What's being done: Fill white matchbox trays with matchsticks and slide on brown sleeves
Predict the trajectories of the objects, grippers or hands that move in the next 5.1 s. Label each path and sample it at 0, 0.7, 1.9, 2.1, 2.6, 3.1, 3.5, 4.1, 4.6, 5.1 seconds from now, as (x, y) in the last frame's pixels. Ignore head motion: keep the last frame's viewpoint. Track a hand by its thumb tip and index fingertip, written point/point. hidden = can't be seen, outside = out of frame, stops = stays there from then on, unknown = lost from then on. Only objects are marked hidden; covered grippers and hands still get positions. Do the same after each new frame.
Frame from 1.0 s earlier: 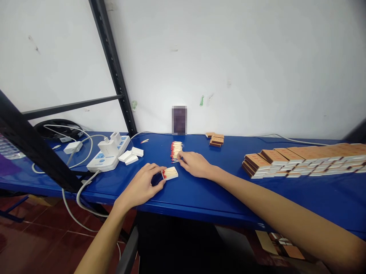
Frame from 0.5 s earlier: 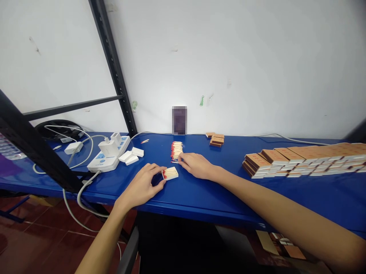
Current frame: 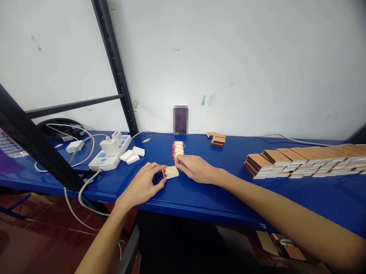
left hand: (166, 178)/(170, 167) (164, 178)/(169, 163) (165, 178)/(169, 162) (165, 178)/(169, 163) (165, 178)/(169, 163) (165, 179)/(168, 163) (165, 178)/(169, 163) (164, 179)/(167, 159) (165, 179)/(167, 161) (165, 179)/(168, 166)
right hand: (177, 165)/(178, 168) (177, 162)/(178, 166) (184, 161)/(184, 164) (181, 160)/(183, 164) (174, 164)/(174, 166) (173, 165)/(174, 167) (181, 157)/(182, 157) (175, 170)/(175, 171) stops

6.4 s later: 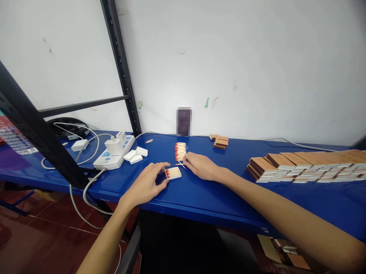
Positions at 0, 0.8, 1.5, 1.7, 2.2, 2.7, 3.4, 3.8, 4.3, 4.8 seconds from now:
red-tipped matchstick: (181, 164) (180, 163) (179, 162) (179, 167) (174, 170) hidden hidden hidden hidden hidden
left hand: (167, 179)/(171, 166) (167, 179)/(172, 163) (168, 179)/(174, 169) (168, 179)/(175, 168) (168, 180)/(174, 167) (172, 179)/(174, 167) (171, 180)/(174, 168) (169, 181)/(174, 176) (169, 180)/(175, 165) (170, 180)/(176, 174)
right hand: (185, 161)/(186, 165) (181, 163)/(179, 167) (185, 165)/(183, 165) (184, 170)/(178, 167) (180, 168)/(176, 168) (175, 174)/(173, 175) (176, 164)/(175, 168) (183, 161)/(183, 162) (182, 159)/(182, 163) (184, 163)/(183, 163)

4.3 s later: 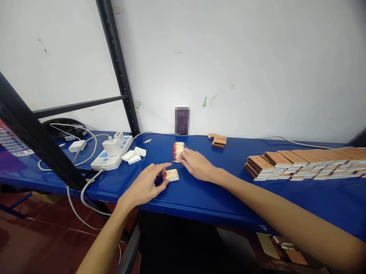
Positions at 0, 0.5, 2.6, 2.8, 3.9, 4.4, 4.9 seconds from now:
brown matchbox sleeve: (220, 140) (220, 140) (216, 141) (215, 140) (178, 178) (173, 181) (257, 142)
left hand: (168, 180)/(173, 164) (169, 180)/(174, 174) (169, 180)/(174, 168) (168, 180)/(175, 171) (170, 185)/(174, 170) (171, 188)/(175, 168) (172, 185)/(174, 170)
right hand: (181, 159)/(181, 162) (182, 162)/(182, 163) (217, 147)/(215, 145) (215, 146)/(215, 143) (177, 187)/(175, 177) (174, 193)/(166, 180) (255, 155)/(250, 143)

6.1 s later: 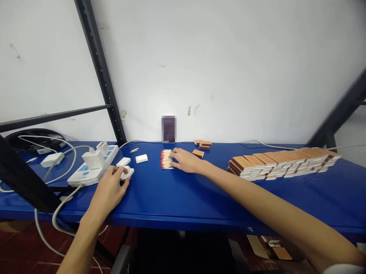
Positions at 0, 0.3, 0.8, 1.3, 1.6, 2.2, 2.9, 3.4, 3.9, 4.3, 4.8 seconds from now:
white matchbox tray: (127, 173) (128, 173) (124, 172) (159, 186) (160, 184) stops
red-tipped matchstick: hidden hidden hidden (167, 169) (163, 176) (165, 194) (165, 194) (165, 195) (159, 180) (161, 181) hidden
left hand: (129, 176)/(127, 174) (131, 176)/(132, 172) (128, 174)/(133, 165) (156, 182)/(162, 178) (148, 173)/(151, 170) (133, 173)/(152, 172) (161, 201)/(161, 199) (158, 195)/(160, 198) (155, 182)/(154, 185) (134, 166)/(129, 182) (159, 188)/(157, 181)
right hand: (170, 162)/(170, 161) (169, 162)/(169, 163) (170, 162)/(172, 165) (172, 169)/(171, 170) (171, 178)/(171, 179) (172, 171)/(171, 171) (167, 175)/(169, 178) (175, 170)/(175, 171) (173, 172)/(174, 173) (173, 172)/(174, 171) (172, 170)/(173, 174)

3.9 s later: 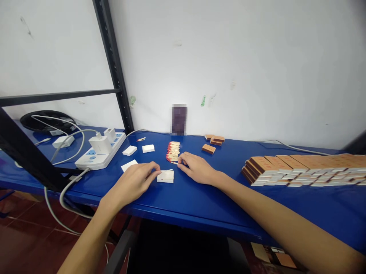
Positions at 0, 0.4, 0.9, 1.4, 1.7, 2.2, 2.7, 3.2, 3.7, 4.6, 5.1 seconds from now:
red-tipped matchstick: (174, 163) (175, 163) (173, 164) (167, 176) hidden hidden hidden hidden hidden hidden hidden
red-tipped matchstick: hidden hidden hidden hidden hidden hidden (173, 161) (170, 165) (164, 174) hidden hidden
left hand: (161, 173)/(160, 177) (140, 154)/(134, 170) (164, 180)/(163, 172) (162, 180)/(163, 171) (164, 181)/(162, 175) (164, 182)/(164, 173) (166, 183)/(167, 173) (163, 179)/(163, 170) stops
right hand: (180, 165)/(181, 166) (181, 164)/(181, 164) (180, 163)/(181, 167) (172, 174)/(172, 176) (171, 175)/(171, 177) (177, 161)/(177, 163) (178, 161)/(180, 163) (176, 166)/(177, 167) (170, 174)/(171, 176) (179, 163)/(179, 167) (175, 165)/(175, 168)

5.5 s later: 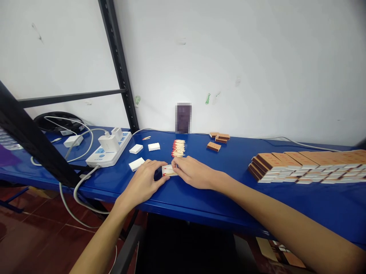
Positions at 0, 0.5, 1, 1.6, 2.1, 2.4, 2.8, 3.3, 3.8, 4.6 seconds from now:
red-tipped matchstick: hidden hidden (176, 162) (170, 164) (172, 165) (173, 167) (173, 167) (177, 164) (168, 171) hidden
left hand: (169, 176)/(170, 166) (169, 177)/(170, 167) (169, 176)/(169, 166) (168, 176)/(168, 166) (171, 181)/(172, 173) (170, 182)/(170, 175) (169, 181)/(170, 174) (169, 179)/(169, 173) (168, 177)/(168, 171) (168, 177)/(168, 170)
right hand: (174, 168)/(177, 173) (183, 157)/(184, 157) (182, 162)/(183, 164) (178, 165)/(178, 168) (177, 163)/(178, 165) (177, 164)/(178, 165) (177, 165)/(177, 167) (180, 163)/(176, 163) (172, 166)/(173, 168) (177, 157)/(176, 159)

